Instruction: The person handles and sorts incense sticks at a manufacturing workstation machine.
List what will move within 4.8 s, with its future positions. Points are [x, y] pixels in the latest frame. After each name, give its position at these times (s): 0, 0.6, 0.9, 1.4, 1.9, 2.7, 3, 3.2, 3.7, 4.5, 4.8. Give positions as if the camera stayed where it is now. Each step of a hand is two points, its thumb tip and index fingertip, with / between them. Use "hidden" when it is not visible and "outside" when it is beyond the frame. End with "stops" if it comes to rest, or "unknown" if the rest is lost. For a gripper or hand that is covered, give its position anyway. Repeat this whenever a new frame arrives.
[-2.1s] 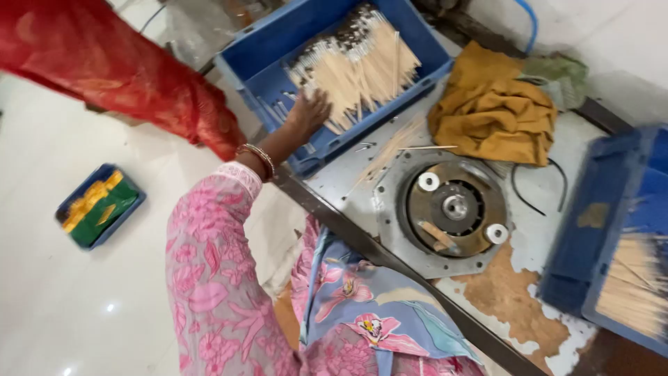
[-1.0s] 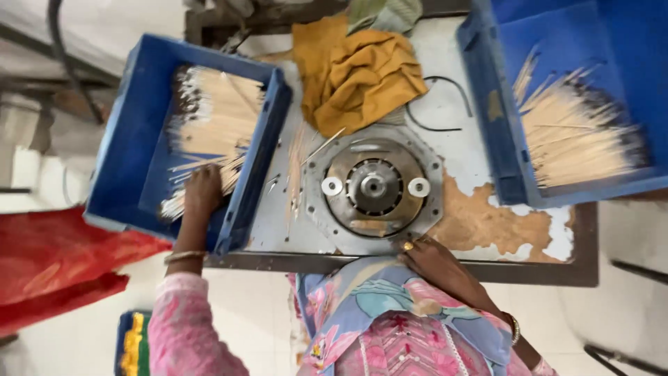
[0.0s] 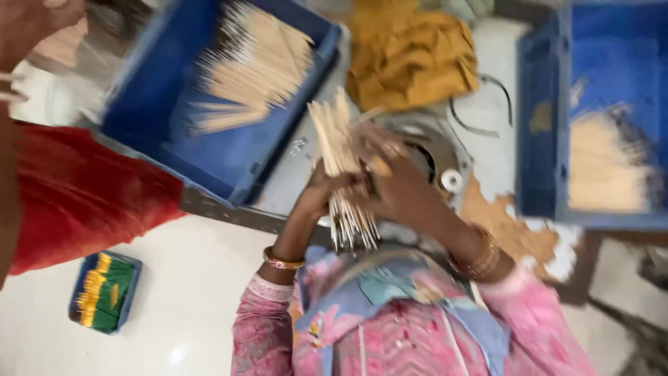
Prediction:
large bundle of dark-tipped wooden sticks: [343, 172] [369, 228] [357, 218] [364, 231] [342, 232] [361, 225] [346, 235] [347, 234] [356, 227] [351, 228] [346, 222]
medium bunch of wooden sticks: hidden hidden hidden hidden [450, 185] [401, 215] [465, 188] [426, 184] [398, 214] [442, 204] [427, 183]
left hand: [354, 179]/[351, 155] [382, 227]/[384, 201] [371, 211]/[370, 196] [381, 221]/[378, 208] [346, 215]/[344, 203] [382, 228]/[376, 205] [351, 206]/[346, 195] [351, 218]/[347, 206] [374, 230]/[368, 206] [369, 225]/[364, 210] [361, 211]/[356, 200]
right hand: [348, 188]/[352, 142] [351, 195]/[366, 195] [390, 172]/[380, 169] [381, 215]/[389, 207] [453, 179]/[447, 179] [399, 220]/[398, 215] [476, 186]/[466, 188] [436, 192]/[430, 182] [406, 208]/[404, 199] [416, 197]/[409, 197] [437, 198]/[430, 189]

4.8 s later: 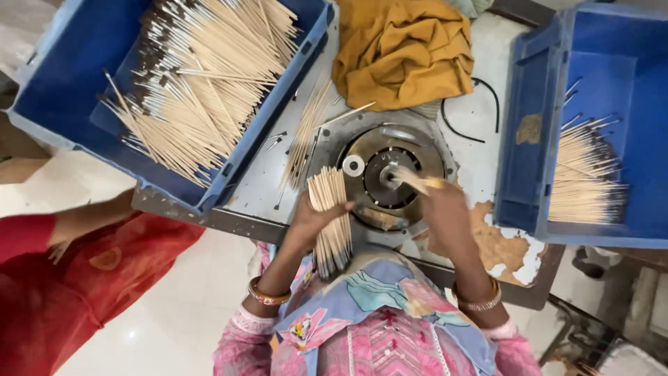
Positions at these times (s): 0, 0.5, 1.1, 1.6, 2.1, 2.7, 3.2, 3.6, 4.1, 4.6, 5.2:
medium bunch of wooden sticks: [415, 182] [387, 211] [401, 184] [405, 188] [386, 215] [401, 187] [401, 181] [408, 198] [401, 184] [394, 215] [410, 200]
left hand: [348, 209]/[342, 196] [360, 223]/[355, 204] [347, 218]/[344, 208] [352, 216]/[347, 205] [362, 225]/[357, 203] [347, 219]/[344, 209] [348, 217]/[344, 209] [355, 221]/[350, 207] [348, 217]/[341, 208] [361, 227]/[354, 204] [350, 224]/[346, 208]
right hand: [425, 198]/[418, 188] [393, 208]/[389, 193] [406, 193]/[402, 177] [424, 202]/[415, 190] [392, 210]/[392, 200] [404, 193]/[397, 175] [416, 193]/[416, 182] [402, 198]/[393, 190] [412, 196]/[412, 178] [392, 223]/[388, 212] [402, 203]/[393, 188]

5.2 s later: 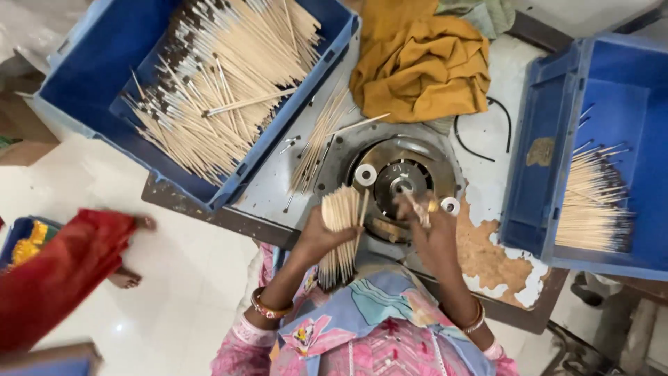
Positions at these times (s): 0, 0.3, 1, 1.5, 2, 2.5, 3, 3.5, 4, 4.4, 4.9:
large bundle of dark-tipped wooden sticks: [339, 232] [338, 231] [348, 228] [336, 233] [343, 235] [355, 223] [339, 234] [342, 228] [346, 226] [341, 235] [355, 228]
medium bunch of wooden sticks: [419, 210] [442, 203] [409, 220] [412, 199] [403, 189] [387, 217] [402, 193] [417, 191] [397, 212] [399, 189] [394, 221]
single dark-tipped wooden stick: hidden hidden hidden hidden hidden hidden hidden hidden hidden [422, 174] [370, 152]
left hand: [358, 229]/[355, 213] [360, 225]/[356, 210] [367, 234]/[362, 212] [351, 226]/[350, 215] [359, 222]/[354, 205] [371, 228]/[370, 205] [353, 222]/[350, 210] [363, 223]/[358, 212] [369, 228]/[363, 208] [355, 218]/[352, 207] [373, 231]/[370, 211]
right hand: [410, 212]/[402, 196] [426, 210]/[418, 196] [402, 229]/[397, 219] [412, 207]/[412, 194] [418, 207]/[423, 202] [395, 229]/[399, 221] [412, 203]/[414, 193] [423, 214]/[423, 205] [400, 218]/[399, 207] [414, 206]/[416, 194] [400, 234]/[402, 228]

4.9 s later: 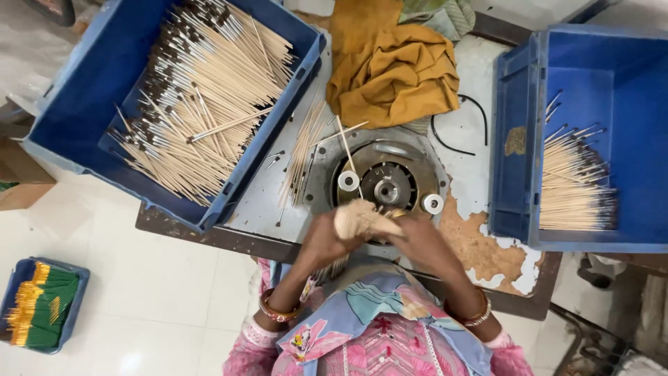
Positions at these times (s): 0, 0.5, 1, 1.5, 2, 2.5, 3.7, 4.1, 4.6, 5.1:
large bundle of dark-tipped wooden sticks: [344, 232] [321, 239] [330, 236] [331, 235] [326, 237] [332, 236] [322, 245] [333, 228] [323, 239] [330, 241]
medium bunch of wooden sticks: [382, 222] [387, 191] [435, 204] [403, 199] [388, 193] [394, 217] [383, 195] [397, 211] [389, 193] [389, 194]
left hand: [362, 234]/[357, 215] [333, 223]/[330, 212] [352, 230]/[346, 217] [347, 232]/[344, 215] [339, 224]/[335, 211] [355, 236]/[348, 215] [336, 233]/[331, 218] [354, 227]/[349, 210] [339, 233]/[334, 215] [348, 227]/[342, 212]
right hand: [389, 234]/[390, 228] [402, 203]/[404, 183] [411, 217]/[409, 206] [392, 206]/[388, 196] [404, 205]/[406, 193] [391, 230]/[386, 216] [398, 207]/[399, 189] [391, 224]/[391, 216] [396, 207]/[399, 195] [405, 207]/[411, 200]

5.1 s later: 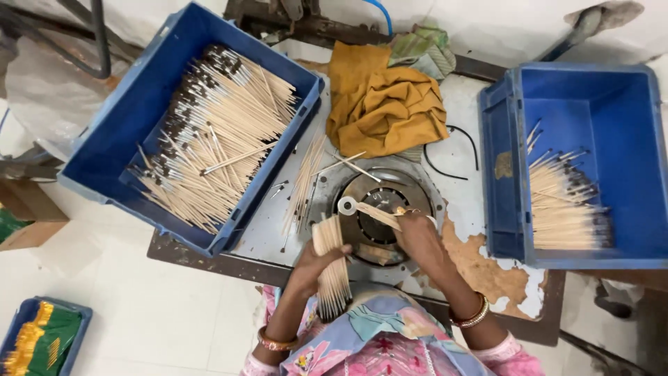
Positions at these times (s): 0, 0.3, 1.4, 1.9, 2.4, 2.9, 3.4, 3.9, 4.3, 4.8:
large bundle of dark-tipped wooden sticks: [331, 265] [325, 263] [343, 265] [345, 269] [318, 268] [325, 266] [299, 269] [328, 263] [324, 268] [337, 260]
medium bunch of wooden sticks: [382, 216] [387, 216] [404, 233] [403, 233] [409, 246] [529, 203] hidden hidden hidden hidden
single dark-tipped wooden stick: [358, 169] [358, 169] [358, 169] [358, 169] [358, 169] [358, 169] [382, 193] [403, 214] [383, 220] hidden
left hand: [345, 250]/[340, 237] [343, 259]/[337, 243] [358, 263]/[353, 246] [363, 269]/[355, 246] [333, 253]/[325, 237] [337, 248]/[333, 238] [313, 253]/[309, 247] [337, 251]/[334, 241] [335, 255]/[332, 248] [348, 265]/[342, 244]
right hand: [398, 227]/[403, 220] [387, 228]/[397, 221] [388, 233]/[388, 244] [385, 234]/[382, 239] [406, 262]/[402, 252] [518, 208]/[524, 201] [314, 128]/[321, 131] [447, 189]/[439, 197] [389, 220]/[385, 217] [370, 248]/[373, 242]

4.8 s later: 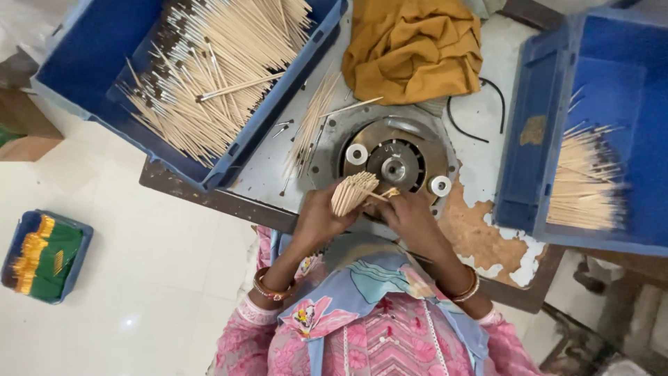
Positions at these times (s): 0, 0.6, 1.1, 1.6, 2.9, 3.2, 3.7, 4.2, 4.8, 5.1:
large bundle of dark-tipped wooden sticks: [345, 205] [330, 211] [330, 207] [347, 202] [324, 203] [352, 207] [355, 217] [356, 219] [336, 208] [353, 218]
small bunch of wooden sticks: [384, 196] [417, 167] [403, 167] [382, 200] [401, 151] [428, 162] [423, 182] [417, 186] [416, 203] [424, 183]
left hand: [357, 211]/[354, 188] [346, 207]/[345, 196] [342, 194]/[339, 184] [360, 211]/[359, 192] [340, 196]/[334, 178] [371, 210]/[365, 188] [376, 216]/[369, 196] [380, 223]/[371, 202] [357, 202]/[352, 189] [371, 216]/[369, 203]
right hand: [385, 198]/[388, 192] [412, 171]/[403, 169] [414, 186]/[418, 183] [393, 210]/[394, 195] [410, 164]/[407, 165] [409, 181]/[400, 200] [422, 175]/[410, 166] [415, 179]/[405, 170] [415, 190]/[402, 199] [421, 172]/[410, 161]

